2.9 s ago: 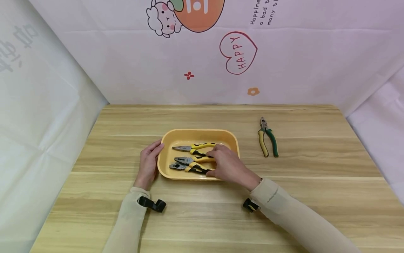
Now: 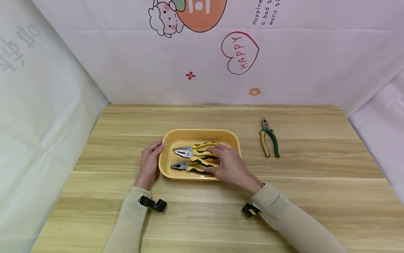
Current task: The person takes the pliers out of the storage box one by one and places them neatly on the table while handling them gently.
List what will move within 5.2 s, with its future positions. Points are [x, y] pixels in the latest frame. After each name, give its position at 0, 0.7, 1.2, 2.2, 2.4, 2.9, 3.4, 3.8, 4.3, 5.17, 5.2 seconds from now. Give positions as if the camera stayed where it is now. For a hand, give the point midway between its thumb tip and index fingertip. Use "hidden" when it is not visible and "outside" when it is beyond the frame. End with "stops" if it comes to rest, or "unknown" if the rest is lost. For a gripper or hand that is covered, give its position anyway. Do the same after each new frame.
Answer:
yellow and black combination pliers: [198, 156] [198, 155] [200, 150] [213, 141] [217, 139] [230, 135] [239, 135] [249, 131] [261, 130] [280, 131] [281, 131]
right hand: [209, 159] [210, 158] [212, 153] [223, 146] [227, 145] [240, 143] [248, 141] [258, 139] [268, 137] [287, 137] [287, 137]

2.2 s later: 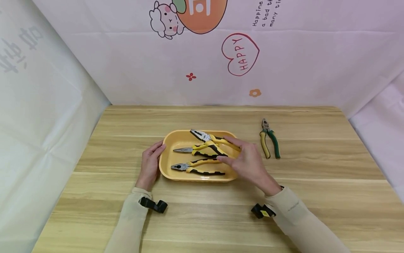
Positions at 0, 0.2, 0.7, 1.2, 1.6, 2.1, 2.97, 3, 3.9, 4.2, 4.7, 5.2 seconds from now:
yellow and black combination pliers: [213, 142] [217, 140] [231, 136] [239, 136] [249, 132] [261, 131] [280, 132] [281, 132] [290, 134] stops
right hand: [224, 147] [228, 146] [240, 144] [248, 142] [258, 140] [269, 138] [287, 138] [288, 138] [295, 141] stops

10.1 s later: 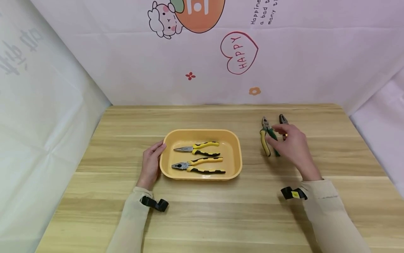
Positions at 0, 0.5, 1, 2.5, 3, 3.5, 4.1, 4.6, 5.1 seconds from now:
right hand: [273, 132] [266, 133] [261, 132] [240, 134] [233, 135] [227, 137] [219, 138] [211, 139] [205, 140]

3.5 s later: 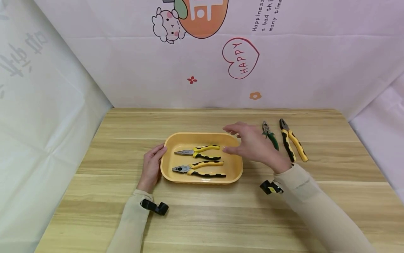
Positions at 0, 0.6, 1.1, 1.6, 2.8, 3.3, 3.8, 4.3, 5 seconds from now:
right hand: [227, 140] [220, 142] [212, 142] [206, 143] [206, 149] stops

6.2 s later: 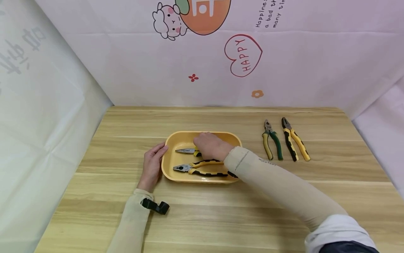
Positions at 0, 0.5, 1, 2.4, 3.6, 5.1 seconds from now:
yellow and black needle-nose pliers: [198, 152] [197, 152] [198, 152] [197, 151] [195, 150] [200, 144]

